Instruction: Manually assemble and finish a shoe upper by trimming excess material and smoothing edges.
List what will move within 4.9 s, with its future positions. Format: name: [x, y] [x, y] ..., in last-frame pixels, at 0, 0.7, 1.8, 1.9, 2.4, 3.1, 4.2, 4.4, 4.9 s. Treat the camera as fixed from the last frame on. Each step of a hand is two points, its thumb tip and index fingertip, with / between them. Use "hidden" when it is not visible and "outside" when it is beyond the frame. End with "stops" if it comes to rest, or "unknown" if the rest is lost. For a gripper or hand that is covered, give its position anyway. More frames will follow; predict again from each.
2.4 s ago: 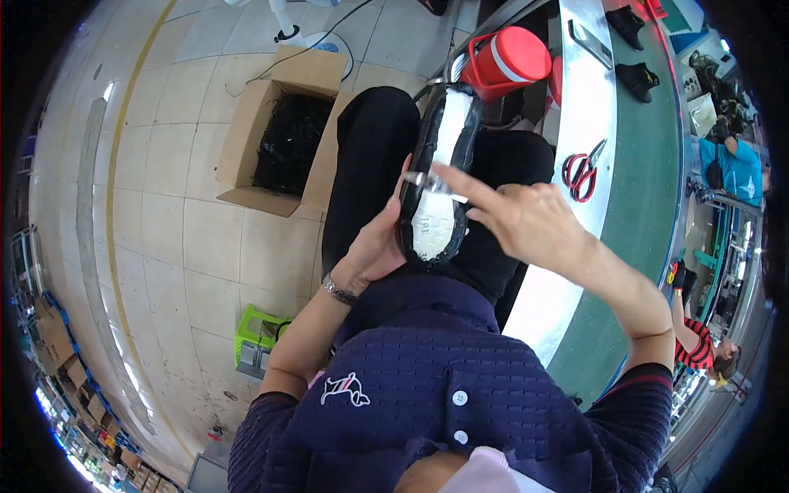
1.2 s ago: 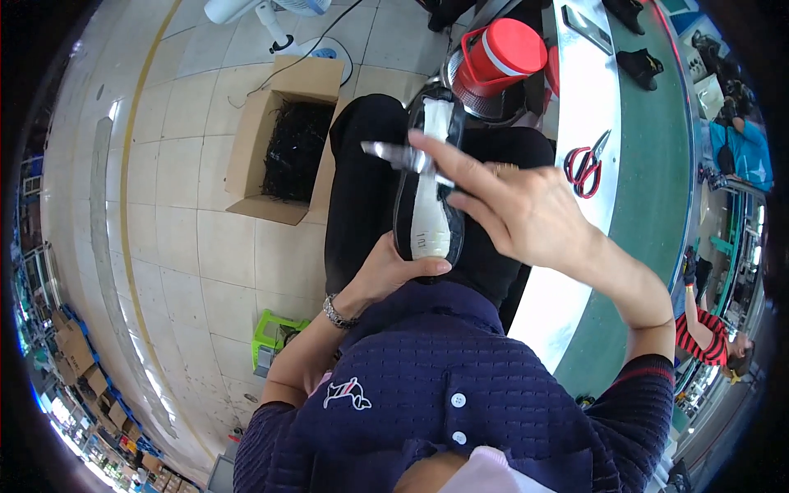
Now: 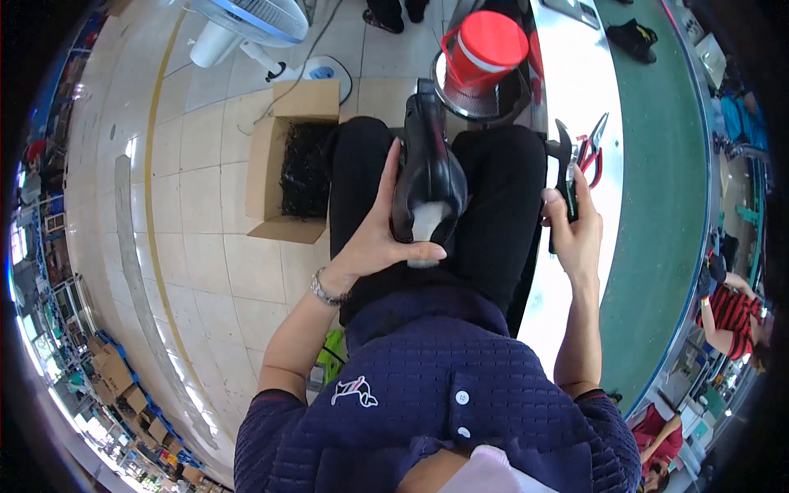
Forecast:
black ankle boot with white insole: [428, 173] [443, 241] [502, 184] [542, 197] [648, 278] [648, 278] [648, 278] [648, 278] hidden
black ankle boot with white insole: [634, 39] [634, 39] [634, 39] [634, 39] [634, 39] [639, 52] [466, 179] [382, 173] [394, 204]
green-handled lasting pliers: [563, 170] [504, 295] [571, 261] [571, 261] [571, 261] [571, 261] [571, 261] [569, 254] [561, 260]
left hand: [445, 252]/[402, 147] [443, 289]/[430, 197] [505, 231]/[511, 183] [538, 257]/[538, 174] [663, 275]/[669, 270] [645, 130]/[646, 133] [463, 264]/[442, 150] [403, 253]/[373, 183] [393, 174]/[389, 162]
right hand: [556, 189]/[565, 168] [498, 293]/[488, 307] [538, 278]/[563, 206] [574, 250]/[598, 212] [640, 226]/[650, 221] [625, 43]/[632, 45] [582, 169]/[586, 148] [563, 239]/[590, 220] [563, 243]/[555, 236]

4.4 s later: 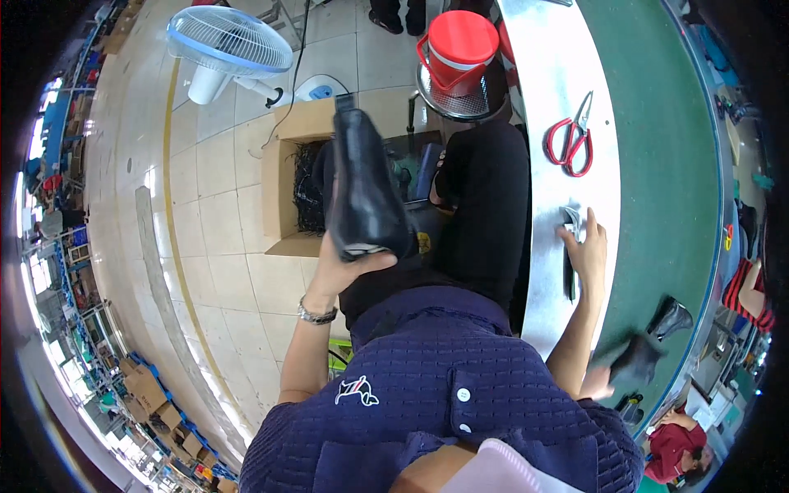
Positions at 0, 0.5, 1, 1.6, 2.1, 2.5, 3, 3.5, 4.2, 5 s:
black ankle boot with white insole: [366, 187] [364, 214] [350, 205] [343, 201] [356, 207] [365, 207] [360, 212] [371, 209] [387, 211] [384, 210]
green-handled lasting pliers: [571, 246] [559, 253] [401, 175] [404, 169] [370, 117] [372, 111] [360, 146] [509, 173] [573, 235] [573, 235]
red-handled scissors: [573, 137] [573, 137] [573, 137] [573, 137] [573, 137] [573, 137] [573, 137] [573, 137] [570, 136] [392, 258]
left hand: [391, 261]/[361, 197] [369, 189]/[373, 176] [370, 163]/[359, 143] [359, 158]/[359, 142] [356, 173]/[365, 151] [358, 170]/[364, 147] [347, 155]/[337, 142] [351, 158]/[345, 135] [363, 156]/[353, 133] [367, 202]/[348, 171]
right hand: [564, 231]/[591, 208] [559, 236]/[553, 229] [419, 200]/[421, 155] [419, 199]/[417, 148] [410, 162]/[374, 96] [398, 161]/[361, 102] [403, 167]/[359, 118] [498, 204]/[515, 162] [569, 146]/[583, 149] [434, 245]/[425, 285]

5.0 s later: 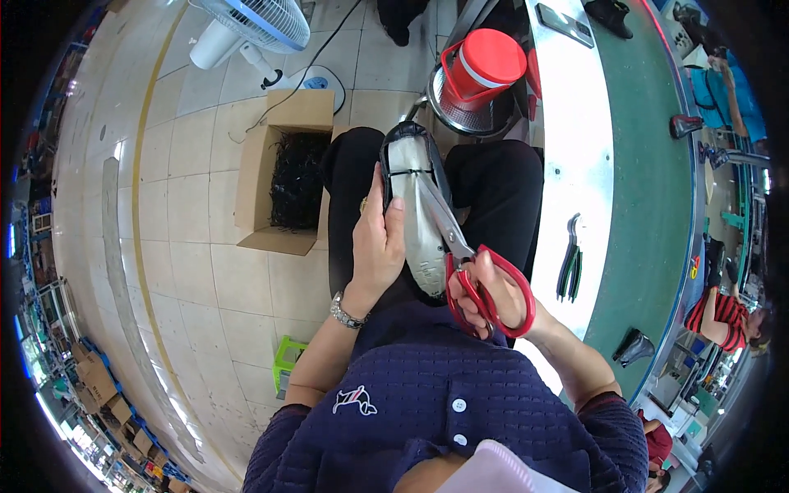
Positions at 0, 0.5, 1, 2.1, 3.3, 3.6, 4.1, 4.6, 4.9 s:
black ankle boot with white insole: [418, 212] [417, 209] [414, 211] [476, 130] [478, 156] [478, 153] [476, 148] [475, 145] [481, 144]
green-handled lasting pliers: [571, 258] [571, 258] [571, 258] [572, 232] [547, 129] [554, 130] [526, 130] [507, 145] [507, 140]
red-handled scissors: [469, 265] [522, 239] [582, 172] stops
thin black string: [409, 173] [326, 159] [222, 150] hidden hidden hidden hidden hidden hidden
left hand: [399, 201]/[379, 165] [398, 163]/[395, 149] [242, 148]/[234, 131] [474, 85]/[455, 85] [473, 184]/[487, 143] [475, 183]/[487, 142] [480, 180]/[485, 138] [483, 172]/[483, 154] [466, 163]/[467, 129]
right hand: [484, 254]/[457, 294] [507, 246]/[502, 256] [573, 184]/[587, 179] [560, 230]/[565, 201] [539, 170]/[550, 121] [537, 165]/[550, 121] [522, 169]/[528, 118] [516, 174]/[517, 119] [514, 175]/[514, 118]

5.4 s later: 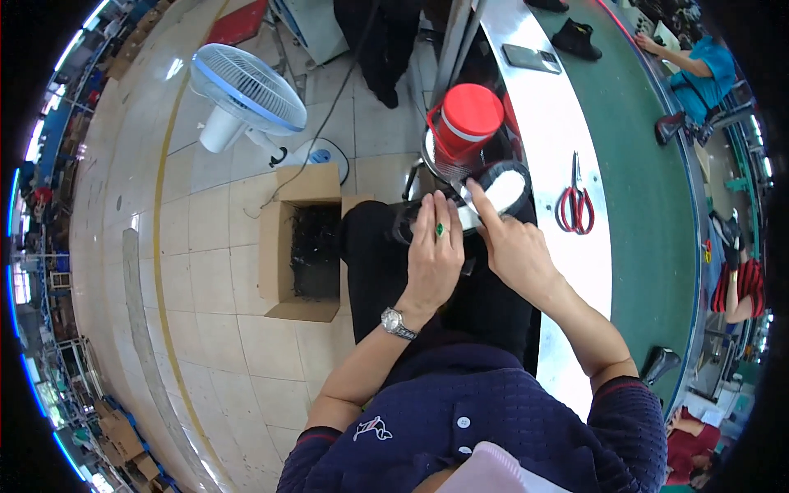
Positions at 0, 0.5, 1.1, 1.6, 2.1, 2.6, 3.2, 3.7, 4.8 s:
black ankle boot with white insole: [465, 207] [463, 208] [460, 204] [461, 226] [395, 262] [421, 275] [423, 275] [416, 272] [425, 268]
green-handled lasting pliers: [469, 205] [470, 192] [447, 193] [469, 209] [457, 275] [415, 293] [428, 294] [382, 218] [419, 238]
left hand: [448, 234]/[447, 203] [438, 237]/[429, 197] [434, 244]/[414, 197] [426, 252]/[405, 183] [383, 282]/[370, 271] [400, 303]/[399, 298] [408, 261]/[407, 234] [405, 255]/[393, 227] [417, 260]/[409, 225]
right hand: [483, 226]/[476, 175] [483, 226]/[478, 172] [464, 231]/[457, 181] [489, 232]/[476, 186] [475, 305]/[456, 264] [468, 303]/[419, 279] [470, 307]/[429, 279] [430, 232]/[376, 198] [453, 252]/[412, 219]

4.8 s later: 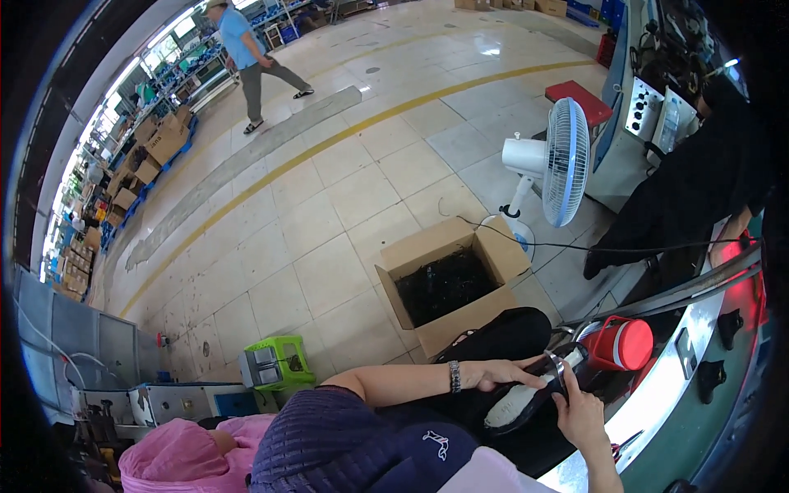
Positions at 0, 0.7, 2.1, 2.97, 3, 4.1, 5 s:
black ankle boot with white insole: [530, 391] [531, 389] [537, 388] [533, 375] [537, 379] [531, 381] [524, 380]
green-handled lasting pliers: [558, 375] [546, 373] [528, 391] [512, 381] [516, 393] [526, 387] [585, 356]
left hand: [542, 383]/[549, 360] [523, 398]/[531, 370] [520, 419]/[544, 361] [514, 412]/[523, 379] [511, 410]/[520, 386] [495, 428]/[502, 417] [495, 429]/[505, 408]
right hand: [560, 402]/[569, 362] [544, 403]/[556, 361] [533, 407]/[534, 370] [544, 417]/[519, 381] [541, 425]/[512, 390] [537, 422]/[521, 382] [576, 389]/[589, 348]

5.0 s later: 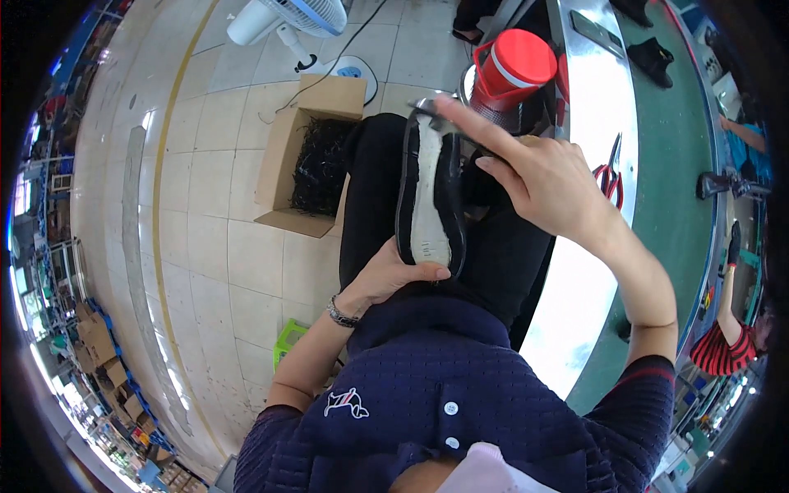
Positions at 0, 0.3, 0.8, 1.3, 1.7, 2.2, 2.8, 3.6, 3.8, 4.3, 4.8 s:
black ankle boot with white insole: [430, 197] [454, 214] [477, 197] [476, 247] [471, 254] [472, 245] [477, 251] [478, 250] [567, 256] [689, 267] [720, 356]
green-handled lasting pliers: [446, 123] [472, 135] [542, 253] [506, 295] [497, 296] [493, 275] [491, 279] [601, 292] stops
left hand: [447, 275]/[443, 239] [422, 193]/[423, 170] [462, 270]/[435, 164] [476, 233]/[466, 201] [486, 229]/[475, 221] [478, 204]/[470, 206] [477, 214]/[469, 198] [474, 301]/[450, 140] [458, 186]/[473, 113] [330, 489]/[345, 456] [381, 457]/[423, 457]
right hand: [490, 164]/[446, 109] [494, 162]/[465, 104] [526, 267]/[519, 251] [494, 281]/[491, 314] [478, 293]/[503, 331] [478, 273]/[496, 307] [474, 283]/[510, 308] [510, 285]/[540, 226] [481, 299]/[521, 221] [647, 254]/[658, 260] [498, 179]/[497, 168]

